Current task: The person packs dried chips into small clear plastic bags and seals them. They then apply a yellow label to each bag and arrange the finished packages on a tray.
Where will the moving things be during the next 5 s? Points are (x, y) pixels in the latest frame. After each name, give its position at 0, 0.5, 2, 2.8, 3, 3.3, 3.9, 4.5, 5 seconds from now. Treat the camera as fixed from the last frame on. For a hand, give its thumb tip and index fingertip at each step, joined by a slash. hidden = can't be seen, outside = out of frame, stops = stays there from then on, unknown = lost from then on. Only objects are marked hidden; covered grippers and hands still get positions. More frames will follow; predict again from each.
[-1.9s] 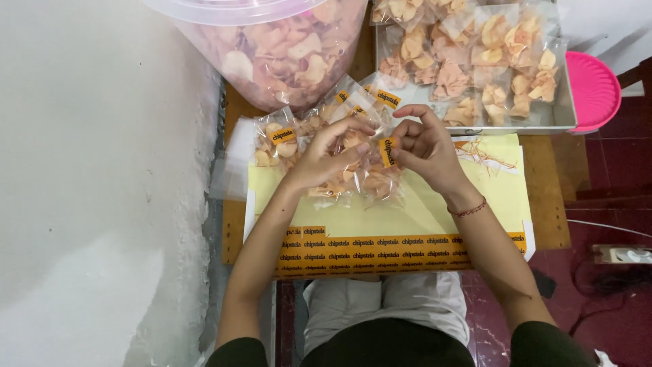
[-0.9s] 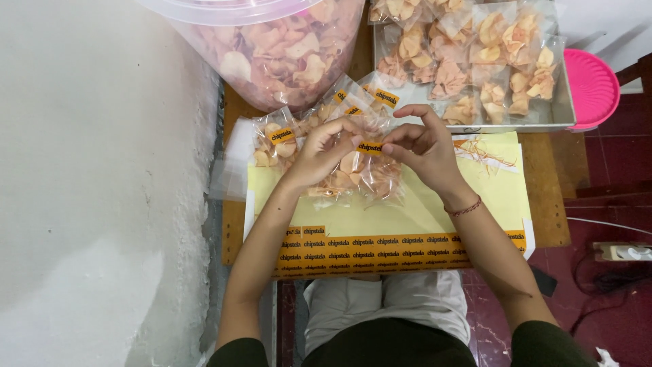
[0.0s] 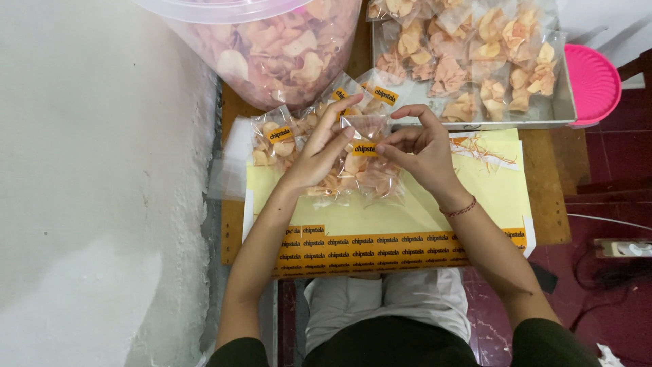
yellow chipstela label: (365, 149) (368, 150) (369, 150) (369, 146) (370, 146) (367, 148) (365, 146) (359, 120) (331, 133)
small clear bag of chips: (364, 156) (366, 156) (366, 158) (369, 155) (370, 155) (369, 157) (367, 156) (362, 131) (347, 148)
left hand: (352, 129)/(360, 90) (366, 150)/(364, 96) (358, 143)/(359, 97) (355, 142)/(357, 95) (362, 140)/(368, 127) (356, 142)/(364, 129) (352, 143)/(363, 130) (348, 130)/(337, 81) (303, 132)/(300, 151)
right hand: (376, 151)/(393, 116) (376, 151)/(392, 118) (367, 158)/(377, 143) (379, 143)/(383, 149) (379, 144)/(382, 149) (375, 145)/(380, 150) (378, 144)/(382, 148) (382, 135)/(391, 114) (420, 104)/(415, 96)

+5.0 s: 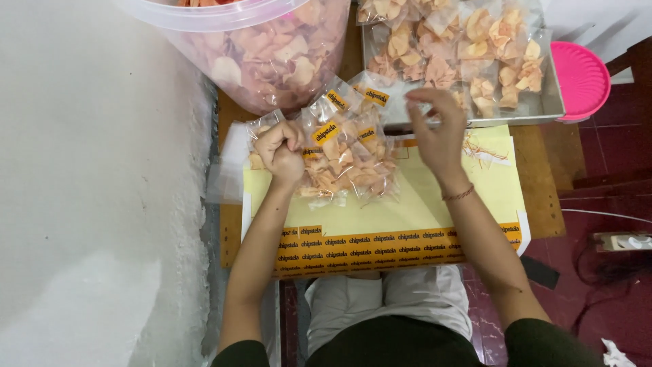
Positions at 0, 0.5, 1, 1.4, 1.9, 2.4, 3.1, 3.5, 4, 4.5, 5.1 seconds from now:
small clear bag of chips: (483, 94) (477, 87) (413, 90) (357, 134) (323, 120) (304, 123) stops
yellow chipstela label: (310, 230) (310, 230) (310, 230) (310, 230) (310, 230) (310, 230) (310, 230) (310, 230) (310, 230) (309, 230) (323, 225)
left hand: (297, 134)/(295, 153) (355, 153)/(364, 143) (353, 141)/(355, 128) (355, 147)/(349, 140) (312, 114)/(321, 112) (303, 113)/(315, 99) (303, 114)/(315, 112) (304, 114)/(317, 110) (305, 114)/(318, 102) stops
right hand: (410, 103)/(405, 95) (458, 100)/(480, 81) (420, 98)/(420, 92) (366, 143)/(366, 139) (475, 140)/(419, 138) (324, 234)/(312, 229) (313, 236)/(299, 229) (313, 234)/(297, 225) (308, 233)/(297, 222) (300, 224)/(303, 227) (323, 219)/(318, 218)

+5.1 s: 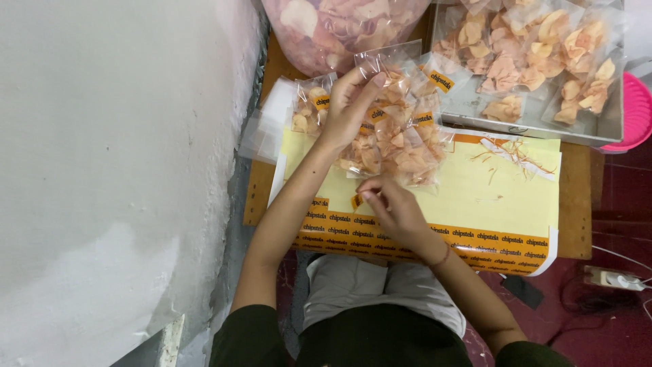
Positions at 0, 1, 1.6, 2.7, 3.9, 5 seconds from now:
small clear bag of chips: (394, 87) (405, 126) (421, 133) (426, 137) (425, 140) (415, 140)
yellow chipstela label: (358, 201) (437, 119) (423, 126) (427, 122) (424, 126) (421, 118)
left hand: (383, 78)/(396, 70) (397, 110)/(413, 106) (410, 105)/(430, 101) (438, 122)/(450, 99) (414, 116)/(434, 104) (412, 114)/(423, 104)
right hand: (364, 195)/(359, 192) (449, 119)/(491, 85) (439, 123)/(479, 95) (436, 126)/(479, 103) (444, 116)/(491, 78) (443, 119)/(475, 90)

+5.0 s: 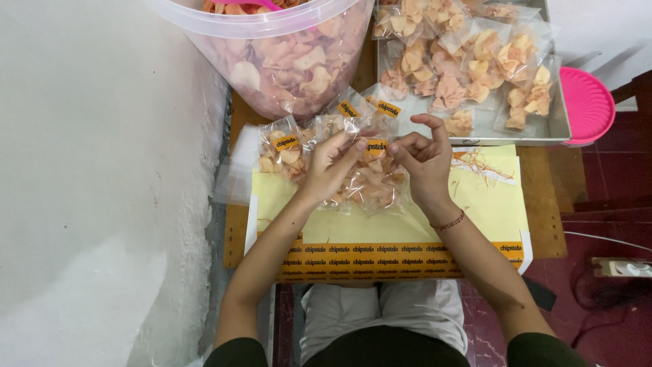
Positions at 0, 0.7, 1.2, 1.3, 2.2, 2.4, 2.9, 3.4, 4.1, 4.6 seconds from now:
yellow chipstela label: (375, 147) (372, 160) (371, 165) (371, 161) (373, 169) (375, 169) (369, 158) (372, 167) (374, 165) (375, 163)
left hand: (361, 146)/(370, 135) (363, 146)/(356, 177) (366, 149)/(352, 179) (365, 148)/(351, 179) (372, 155)/(357, 184) (373, 155)/(357, 185) (354, 141)/(344, 168) (368, 152)/(354, 181) (362, 146)/(354, 174) (346, 133)/(341, 159)
right hand: (390, 146)/(415, 117) (372, 157)/(371, 149) (370, 162)/(369, 156) (371, 161)/(368, 151) (377, 161)/(377, 161) (377, 159)/(378, 159) (380, 169)/(387, 166) (377, 164)/(374, 161) (379, 165)/(378, 162) (384, 169)/(383, 163)

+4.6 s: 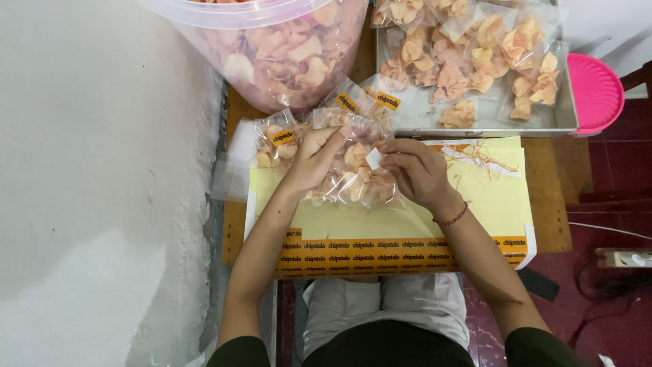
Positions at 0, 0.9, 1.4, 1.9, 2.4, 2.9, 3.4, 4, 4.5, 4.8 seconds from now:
small clear bag of chips: (354, 163) (356, 159) (354, 150) (367, 161) (370, 163) (371, 168) (371, 168) (371, 163) stops
yellow chipstela label: (374, 158) (386, 164) (424, 140) (407, 139) (390, 153) (382, 159) (389, 156) (384, 149) stops
left hand: (344, 127)/(339, 154) (338, 128)/(343, 151) (330, 119)/(344, 127) (356, 133)/(367, 149) (363, 132)/(387, 129) (370, 143)/(390, 129) (381, 158)/(386, 131) (375, 147)/(387, 120) (369, 142)/(385, 119) (368, 141)/(388, 124)
right hand: (383, 164)/(382, 158) (398, 175)/(399, 167) (433, 140)/(440, 134) (408, 137)/(427, 117) (398, 147)/(423, 117) (391, 155)/(415, 113) (391, 155)/(413, 110) (388, 149)/(424, 104) (384, 149)/(409, 106) (393, 143)/(415, 96)

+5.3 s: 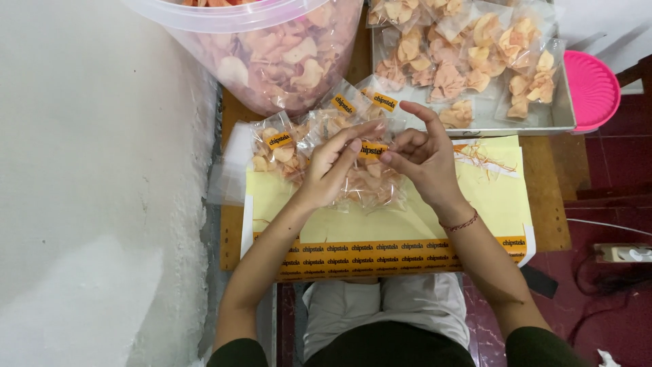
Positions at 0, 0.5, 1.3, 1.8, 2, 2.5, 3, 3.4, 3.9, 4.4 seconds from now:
small clear bag of chips: (367, 163) (368, 158) (361, 134) (336, 125) (334, 124) (323, 145) stops
yellow chipstela label: (373, 150) (373, 146) (362, 123) (339, 112) (338, 112) (301, 185) stops
small clear bag of chips: (456, 114) (456, 114) (456, 114) (456, 109) (453, 111) (411, 119) (359, 155) (243, 244) (198, 229) (218, 212)
left hand: (356, 140)/(377, 121) (354, 142)/(354, 100) (339, 133)/(335, 98) (319, 112)/(322, 101) (314, 112)/(318, 104) (340, 133)/(341, 116) (363, 139)/(369, 132) (225, 217)/(230, 211) (188, 214)/(192, 212) (206, 195)/(207, 193)
right hand: (380, 159)/(404, 103) (389, 146)/(405, 102) (377, 143)/(400, 101) (446, 104)/(466, 84) (451, 112)/(478, 88) (412, 124)/(440, 92) (379, 144)/(396, 109) (384, 129)/(379, 131) (261, 268)/(254, 265) (253, 252)/(251, 243)

